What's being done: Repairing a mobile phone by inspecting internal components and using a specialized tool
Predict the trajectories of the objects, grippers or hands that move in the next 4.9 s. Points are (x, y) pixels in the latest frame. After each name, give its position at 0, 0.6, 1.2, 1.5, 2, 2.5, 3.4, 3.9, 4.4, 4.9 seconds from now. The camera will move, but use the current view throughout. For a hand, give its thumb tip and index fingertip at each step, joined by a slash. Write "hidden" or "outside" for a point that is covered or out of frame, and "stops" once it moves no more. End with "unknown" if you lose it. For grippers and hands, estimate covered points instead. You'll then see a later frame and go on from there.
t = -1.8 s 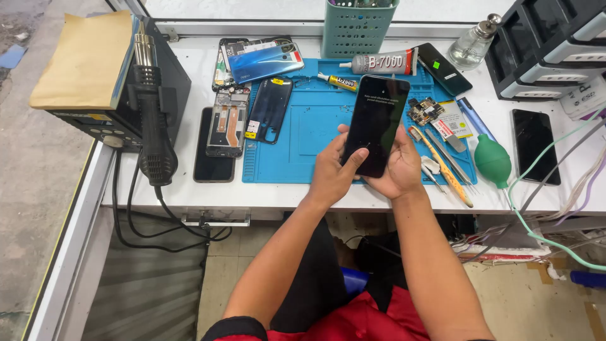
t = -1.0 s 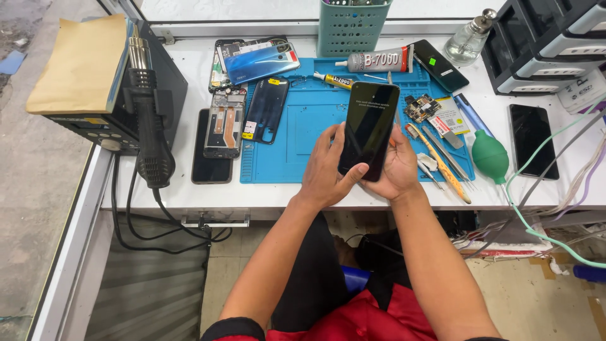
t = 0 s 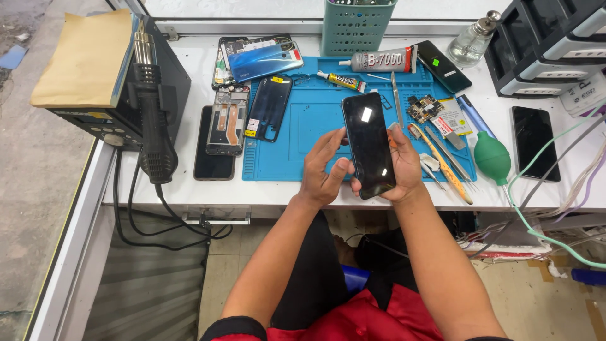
left hand: (345, 161)/(344, 129) (341, 142)/(350, 133) (337, 142)/(345, 132) (337, 141)/(347, 129) (335, 142)/(344, 131) (337, 145)/(346, 135) (336, 143)/(345, 132) (336, 145)/(346, 135) (338, 141)/(341, 129) (373, 151)/(356, 119)
right hand: (398, 128)/(354, 143) (388, 130)/(345, 139) (388, 136)/(344, 140) (385, 138)/(359, 138) (387, 135)/(350, 141) (388, 137)/(353, 141) (385, 138)/(344, 140) (386, 138)/(344, 140) (368, 148)/(344, 159) (374, 170)/(349, 138)

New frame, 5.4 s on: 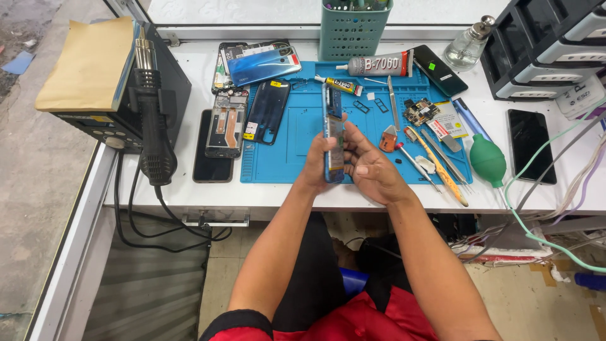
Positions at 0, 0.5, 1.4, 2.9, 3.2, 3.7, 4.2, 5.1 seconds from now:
blue smartphone with black screen and exposed battery: (333, 133) (318, 134) (311, 130) (332, 150) (331, 153) (335, 156) stops
left hand: (334, 137)/(350, 125) (301, 140)/(342, 111) (304, 144)/(331, 104) (322, 133)/(352, 145) (326, 132)/(352, 152) (330, 132)/(357, 155) stops
right hand: (356, 172)/(345, 123) (351, 159)/(351, 146) (340, 166)/(348, 154) (333, 143)/(332, 132) (330, 140)/(325, 136) (334, 141)/(331, 138) (340, 136)/(333, 136) (343, 137)/(345, 143)

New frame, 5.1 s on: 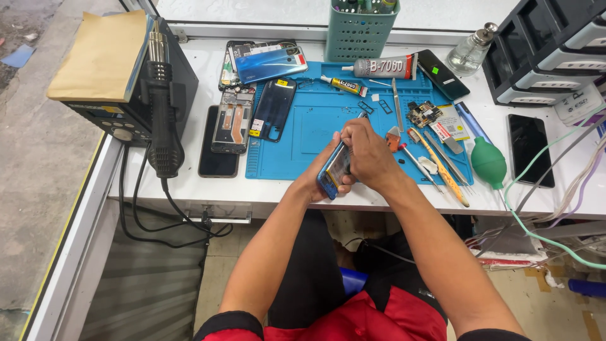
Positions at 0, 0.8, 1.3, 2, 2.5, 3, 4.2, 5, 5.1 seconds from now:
blue smartphone with black screen and exposed battery: (340, 156) (345, 158) (348, 154) (340, 146) (344, 145) (346, 148) (356, 155) stops
left hand: (337, 132)/(362, 153) (338, 136)/(359, 164) (353, 147)/(359, 162) (330, 139)/(362, 141) (339, 149)/(356, 147) (346, 156)/(359, 151) (364, 172)/(354, 124) stops
right hand: (349, 135)/(350, 142) (359, 120)/(355, 132) (373, 118)/(367, 129) (372, 151)/(372, 147) (360, 197)/(353, 198) (373, 171)/(364, 163) (372, 137)/(375, 145) stops

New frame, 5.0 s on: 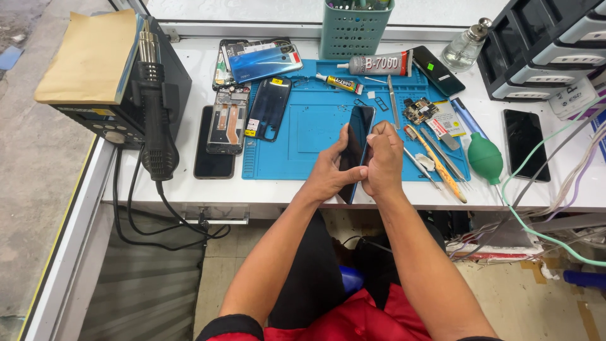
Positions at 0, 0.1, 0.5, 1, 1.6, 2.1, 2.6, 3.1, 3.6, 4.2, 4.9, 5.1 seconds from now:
blue smartphone with black screen and exposed battery: (355, 153) (354, 154) (355, 154) (356, 155) (355, 155) (342, 148) (343, 149) (344, 150) (343, 150) (340, 148) stops
left hand: (366, 171)/(348, 126) (366, 170)/(348, 126) (369, 170)/(351, 125) (370, 173)/(352, 125) (362, 170)/(346, 127) (351, 154)/(341, 126) (350, 155)/(339, 123) (355, 161)/(342, 128) (354, 158)/(342, 125) (352, 155)/(341, 125) stops
right hand: (369, 137)/(374, 144) (369, 137)/(374, 145) (370, 138)/(378, 147) (371, 141)/(378, 150) (370, 138)/(369, 145) (359, 149)/(362, 156) (368, 148)/(370, 153) (382, 158)/(388, 157) (411, 153)/(411, 149) (410, 166)/(400, 172) (386, 196)/(377, 183) (368, 231)/(366, 246)

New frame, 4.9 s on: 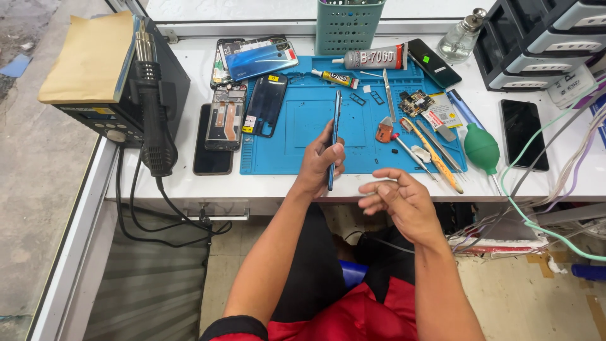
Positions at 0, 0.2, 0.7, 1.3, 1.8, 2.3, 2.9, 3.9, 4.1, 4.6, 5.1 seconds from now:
blue smartphone with black screen and exposed battery: (333, 141) (334, 140) (328, 141) (325, 141) (321, 145) (330, 145) (335, 148) stops
left hand: (343, 146)/(337, 120) (342, 146)/(337, 120) (323, 139)/(337, 135) (312, 138)/(338, 125) (319, 151)/(334, 120) (335, 143)/(345, 130) (348, 142)/(342, 138) (352, 146)/(347, 142) (352, 146)/(347, 142) (350, 142)/(344, 140) (350, 147)/(343, 144)
right hand: (381, 187)/(373, 174) (364, 221)/(363, 236) (431, 251)/(420, 250) (562, 246)/(578, 228) (512, 242)/(510, 252) (371, 165)/(371, 156) (360, 139)/(354, 131) (360, 134)/(351, 136) (360, 136)/(349, 132) (356, 130)/(356, 137) (363, 135)/(364, 140)

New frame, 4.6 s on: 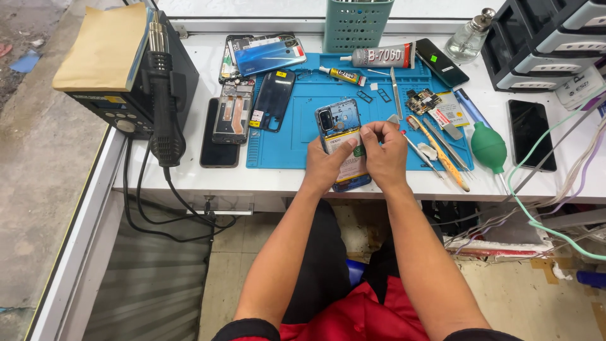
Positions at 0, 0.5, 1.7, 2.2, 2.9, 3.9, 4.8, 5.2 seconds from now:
blue smartphone with black screen and exposed battery: (344, 145) (342, 146) (308, 145) (315, 149) (329, 153) stops
left hand: (356, 138)/(350, 137) (356, 143)/(349, 140) (301, 131)/(312, 142) (309, 135)/(318, 146) (328, 139)/(331, 155) (333, 143)/(335, 152) (339, 144)/(338, 152) (332, 142)/(330, 153)
right hand: (362, 127)/(362, 133) (369, 132)/(369, 137) (369, 148)/(367, 157) (361, 156)/(360, 157) (340, 137)/(336, 137) (349, 142)/(344, 135) (357, 145)/(353, 159) (369, 157)/(370, 157)

